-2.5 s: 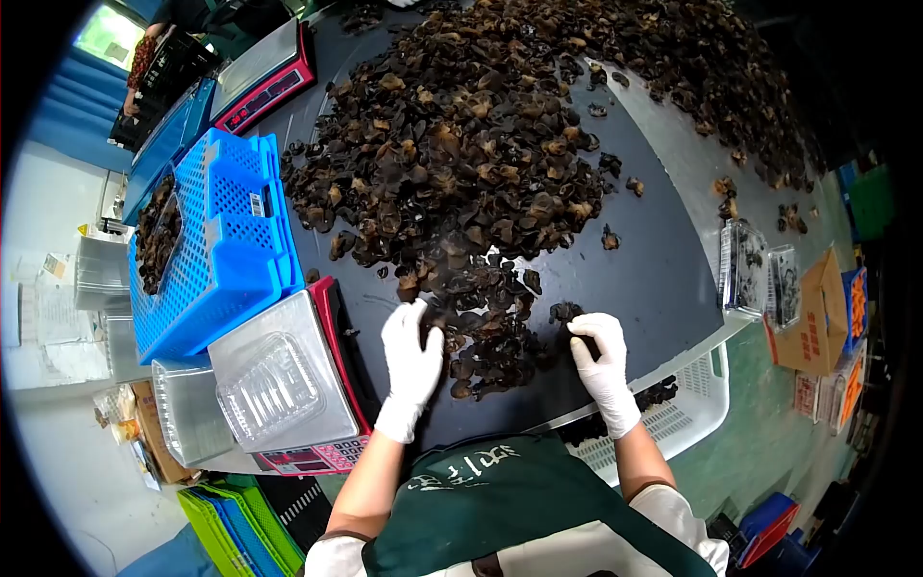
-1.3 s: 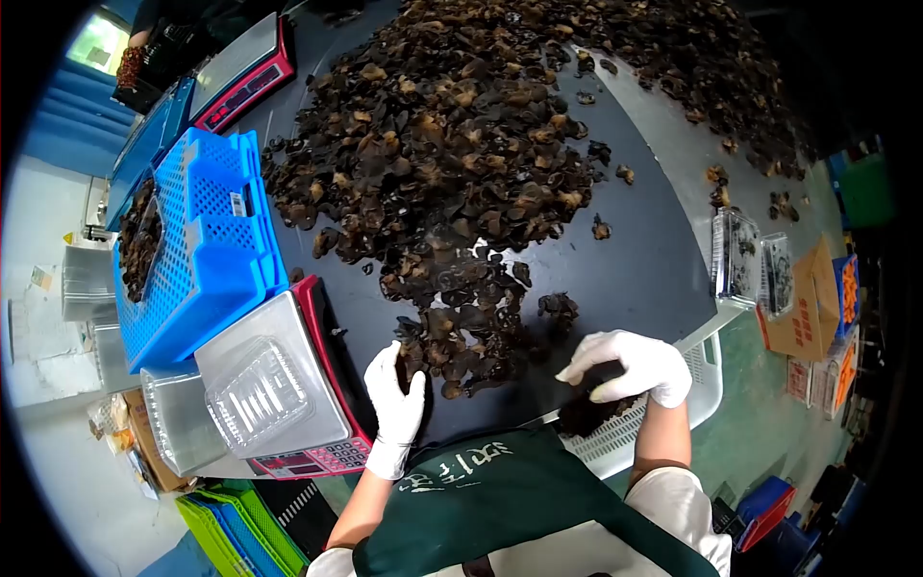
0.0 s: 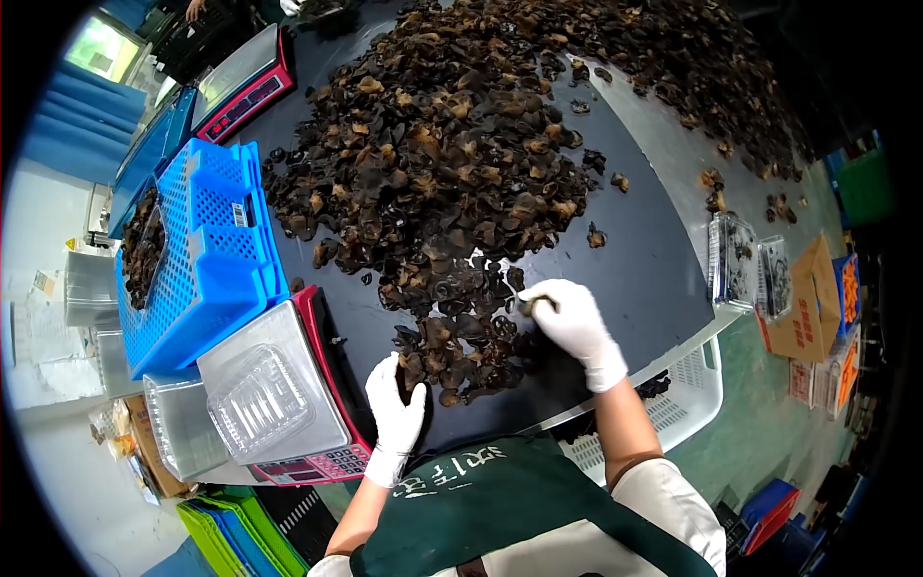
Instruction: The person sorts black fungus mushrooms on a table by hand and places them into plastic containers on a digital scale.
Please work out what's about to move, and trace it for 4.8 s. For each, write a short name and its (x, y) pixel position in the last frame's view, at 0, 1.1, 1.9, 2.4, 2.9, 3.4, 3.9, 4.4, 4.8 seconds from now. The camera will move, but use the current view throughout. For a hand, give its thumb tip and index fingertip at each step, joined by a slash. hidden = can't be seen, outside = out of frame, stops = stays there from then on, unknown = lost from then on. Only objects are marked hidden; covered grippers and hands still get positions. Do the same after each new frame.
handful of black fungus: (469, 358) (469, 358) (469, 358) (469, 358) (469, 358) (469, 358) (460, 360) (468, 371) (443, 363)
left hand: (420, 389)/(395, 355) (421, 390)/(403, 355) (423, 388)/(419, 361) (411, 386)/(400, 358) (402, 382)/(390, 360) (464, 420)/(464, 400) (455, 377)/(450, 352) (465, 412)/(400, 354) (471, 375)/(431, 337)
right hand: (539, 303)/(527, 296) (591, 381)/(581, 363) (480, 339)/(475, 324) (436, 365)/(435, 352) (552, 382)/(544, 367) (577, 334)/(570, 319) (475, 391)/(470, 345) (520, 410)/(511, 346) (448, 391)/(436, 350)

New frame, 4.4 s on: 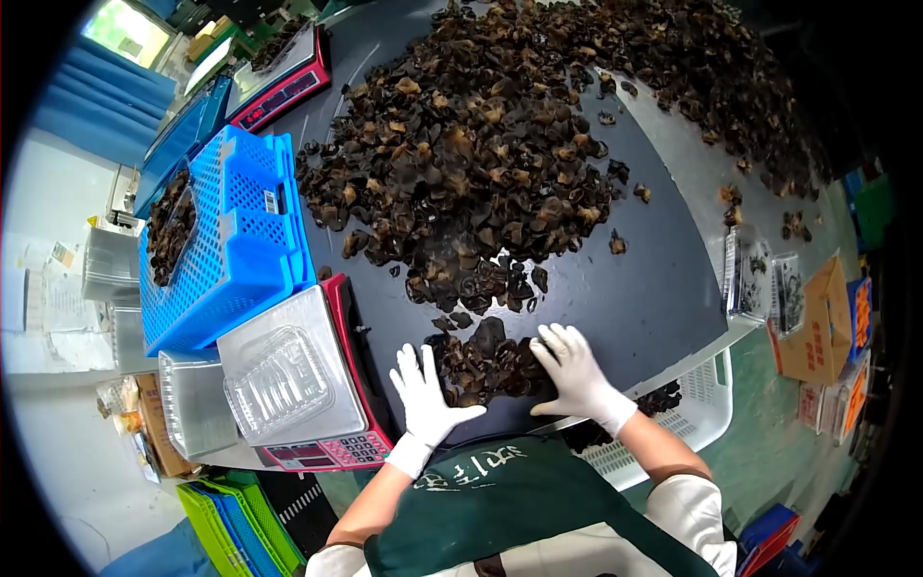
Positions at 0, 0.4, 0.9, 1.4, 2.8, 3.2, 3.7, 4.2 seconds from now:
handful of black fungus: (487, 366) (464, 357) (260, 396) (270, 390) (273, 385) (273, 385) (300, 374) (315, 362)
left hand: (482, 408)/(423, 346) (491, 370)/(455, 330) (232, 391)/(228, 370) (233, 392)/(229, 372) (478, 359)/(481, 338) (316, 402)/(304, 387) (252, 387)/(250, 374) (326, 397)/(288, 354)
right hand: (535, 408)/(532, 344) (467, 384)/(460, 342) (269, 426)/(233, 388) (287, 412)/(257, 361) (535, 339)/(532, 329) (445, 348)/(438, 336) (416, 327)/(409, 320) (324, 399)/(315, 383)

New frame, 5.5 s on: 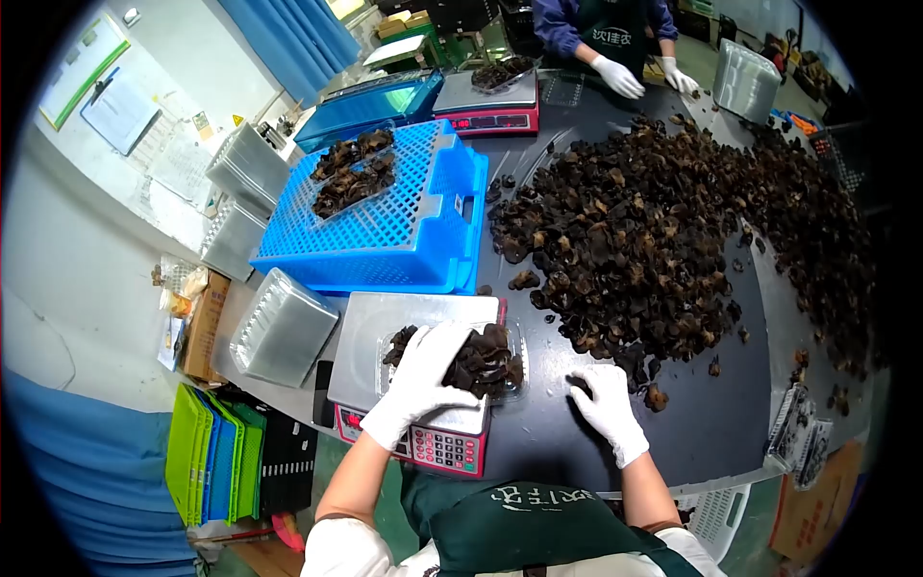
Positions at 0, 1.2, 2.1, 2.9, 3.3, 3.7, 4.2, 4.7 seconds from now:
clear plastic container: (453, 361) (383, 237) (372, 203) stops
clear plastic container: hidden hidden (284, 323) (301, 327) (412, 362) stops
handful of black fungus: (464, 361) (383, 235) (372, 203) stops
left hand: (475, 405)/(464, 329) (332, 273)/(332, 264) (271, 330)/(269, 326) (264, 325)/(267, 322) (410, 419)/(405, 396) (551, 399)/(561, 367) (614, 487)/(629, 468) (604, 363)/(603, 358)
right hand: (572, 391)/(574, 376) (433, 227)/(437, 215) (662, 353)/(656, 343) (579, 338)/(594, 316) (585, 374)/(589, 360) (577, 354)/(583, 353) (679, 487)/(679, 491) (639, 392)/(649, 370)

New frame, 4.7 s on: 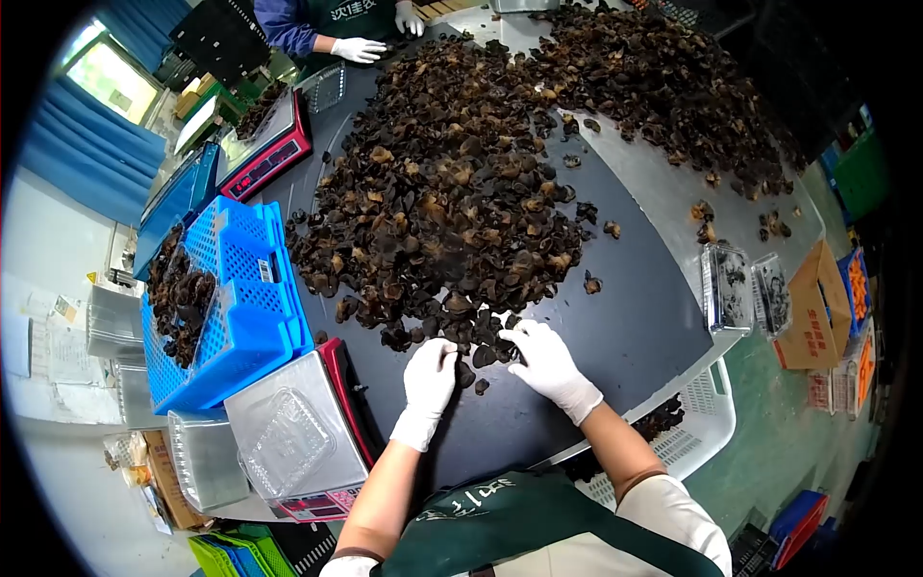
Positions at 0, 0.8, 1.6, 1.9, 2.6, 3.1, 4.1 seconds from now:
left hand: (454, 351)/(450, 347) (458, 399)/(461, 385) (464, 442)/(462, 428) (417, 388)/(400, 363) (409, 389)/(412, 376) (468, 336)/(459, 306) (445, 389)/(457, 376)
right hand: (512, 357)/(507, 333) (536, 377)/(527, 370) (499, 411)/(508, 407) (457, 359)/(450, 341) (528, 420)/(517, 413) (485, 366)/(479, 339) (466, 404)/(464, 402)

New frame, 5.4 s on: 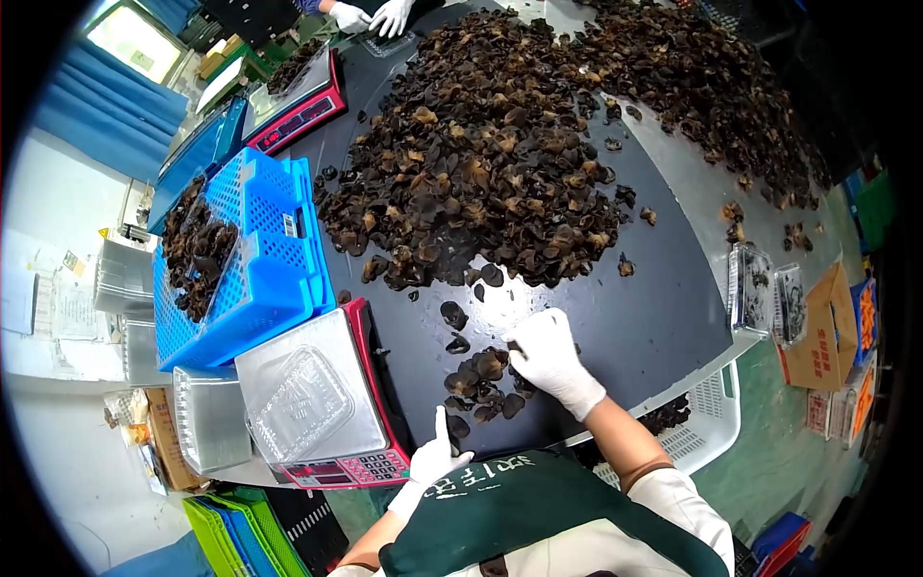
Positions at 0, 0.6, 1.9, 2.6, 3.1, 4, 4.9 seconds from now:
handful of black fungus: (483, 385) (483, 385) (483, 385) (483, 385) (496, 388) (464, 402) (288, 410)
left hand: (472, 459)/(435, 407) (456, 438)/(440, 392) (460, 373)/(459, 344) (502, 430)/(481, 360) (489, 402)/(490, 377) (478, 421)/(476, 392) (301, 406)/(293, 395)
right hand: (518, 349)/(511, 335) (545, 376)/(542, 369) (548, 352)/(551, 343) (540, 402)/(541, 346) (510, 395)/(502, 381) (540, 405)/(543, 398) (518, 376)/(512, 352)

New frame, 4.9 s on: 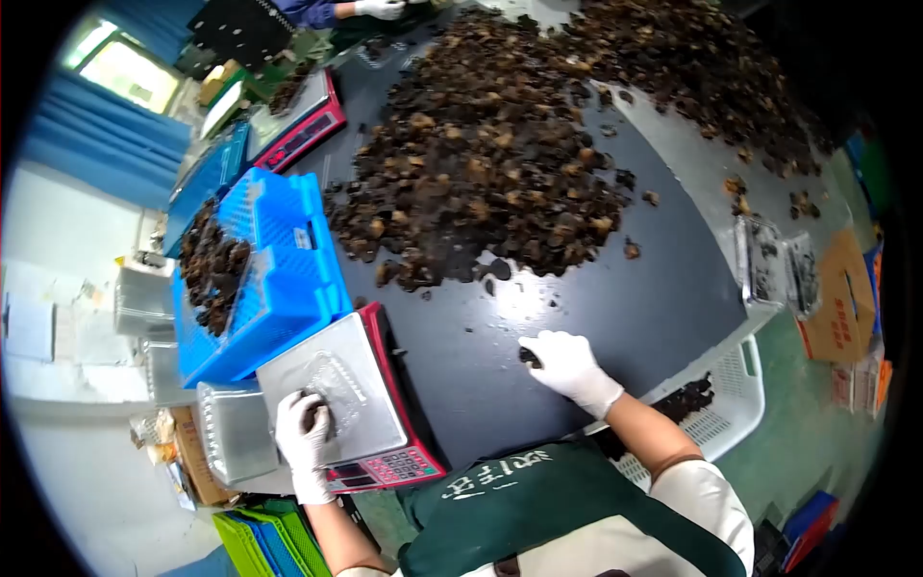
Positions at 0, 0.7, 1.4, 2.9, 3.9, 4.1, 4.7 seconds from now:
handful of black fungus: (310, 414) (328, 405) stops
left hand: (322, 409)/(313, 399) (354, 417)/(302, 386) (322, 420)/(263, 402) (559, 361)/(568, 339) (581, 362)/(577, 318) (581, 344)/(570, 298) (628, 457)/(649, 435)
right hand: (532, 366)/(525, 343) (346, 417)/(337, 398) (560, 409)/(559, 399) (617, 359)/(621, 358) (677, 298)/(677, 298) stops

